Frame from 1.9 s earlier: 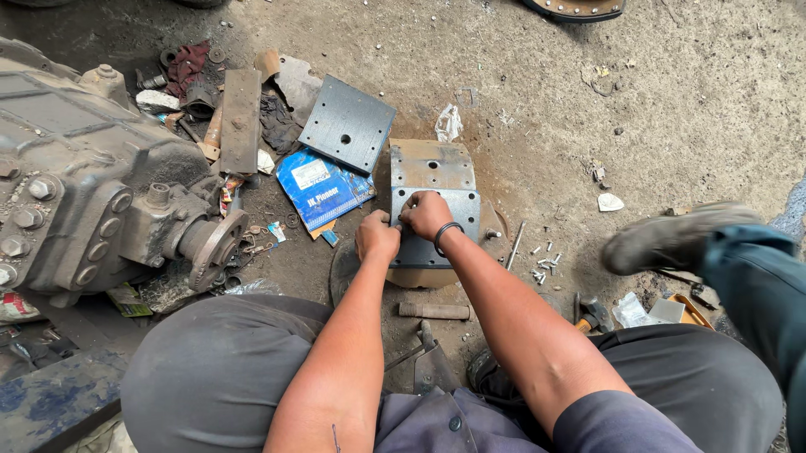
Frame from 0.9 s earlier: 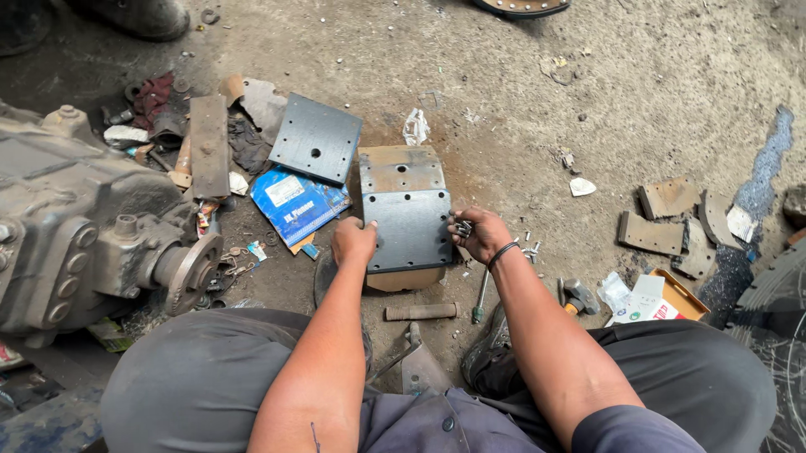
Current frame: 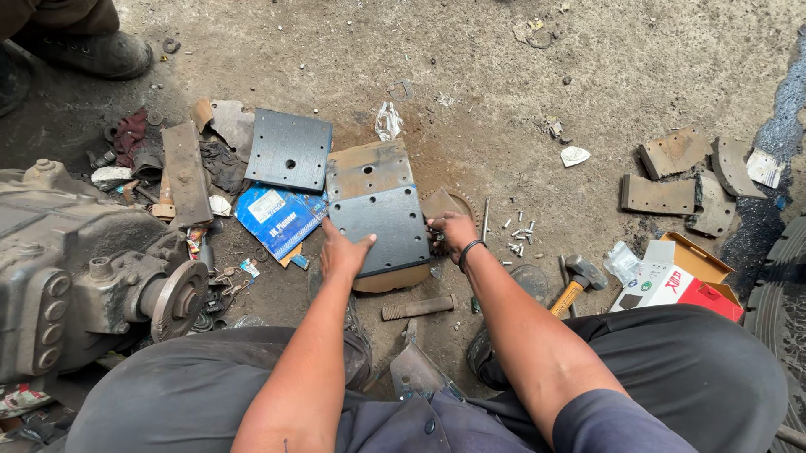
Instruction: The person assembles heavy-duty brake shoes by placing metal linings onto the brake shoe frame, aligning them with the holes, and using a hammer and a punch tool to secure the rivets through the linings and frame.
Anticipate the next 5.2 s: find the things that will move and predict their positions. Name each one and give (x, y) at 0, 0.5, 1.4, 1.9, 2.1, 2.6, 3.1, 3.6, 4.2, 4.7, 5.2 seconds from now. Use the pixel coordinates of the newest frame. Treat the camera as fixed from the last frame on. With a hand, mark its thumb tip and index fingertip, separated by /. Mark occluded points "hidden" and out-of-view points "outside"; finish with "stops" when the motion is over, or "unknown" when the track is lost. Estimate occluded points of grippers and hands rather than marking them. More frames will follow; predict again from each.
rusty curved brake shoe frame: (371, 182) (367, 178) (367, 178) (367, 178) (367, 178) (367, 178) (367, 178) (367, 178) (367, 178) (377, 179) (504, 9)
blue-grey brake lining with holes: (379, 230) (379, 230) (377, 227) (385, 226) (385, 228) (384, 227) (385, 227) (385, 228) (383, 227) (384, 230) (502, 170)
left hand: (372, 238)/(319, 218) (369, 238)/(327, 220) (367, 237)/(321, 218) (389, 241)/(370, 185) (388, 241)/(370, 187) (387, 238)/(370, 186) (386, 240)/(369, 186) (387, 241)/(370, 188) (386, 239)/(369, 186) (347, 208)/(352, 209) (472, 148)/(447, 138)
right hand: (430, 222)/(429, 220) (423, 212)/(425, 215) (423, 206)/(413, 209) (421, 213)/(414, 212) (419, 215)/(410, 215) (420, 209)/(412, 210) (420, 204)/(408, 204) (419, 211)/(408, 213) (422, 193)/(410, 209) (421, 197)/(416, 208) (592, 99)/(525, 87)

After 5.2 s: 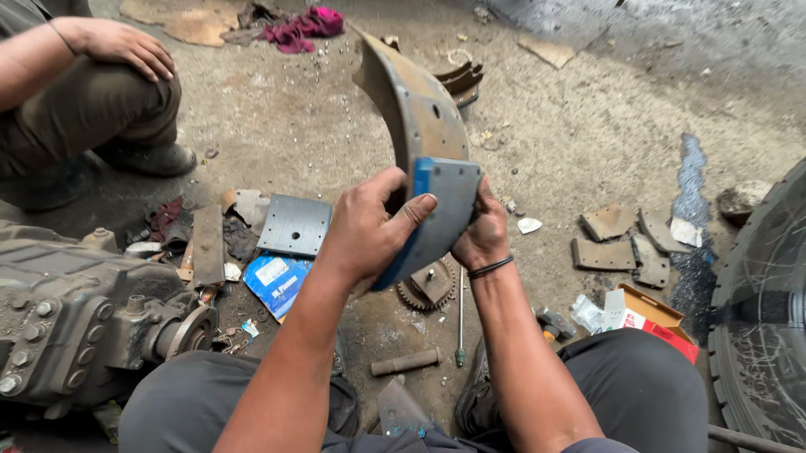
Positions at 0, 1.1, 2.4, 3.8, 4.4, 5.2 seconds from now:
rusty curved brake shoe frame: (426, 132) (380, 242) (411, 248) (403, 284) (409, 291) (407, 293)
blue-grey brake lining with holes: (437, 216) (443, 275) (460, 239) hidden hidden hidden
left hand: (410, 195)/(399, 194) (415, 215)/(431, 211) (379, 236)/(394, 228) (366, 274)/(370, 286) (369, 263)/(367, 274) (367, 263)/(367, 276)
right hand: (489, 177)/(450, 173) (470, 218)/(470, 231) (458, 260)/(474, 272) (440, 291)/(453, 313) (461, 279)/(455, 274) (447, 272)/(448, 273)

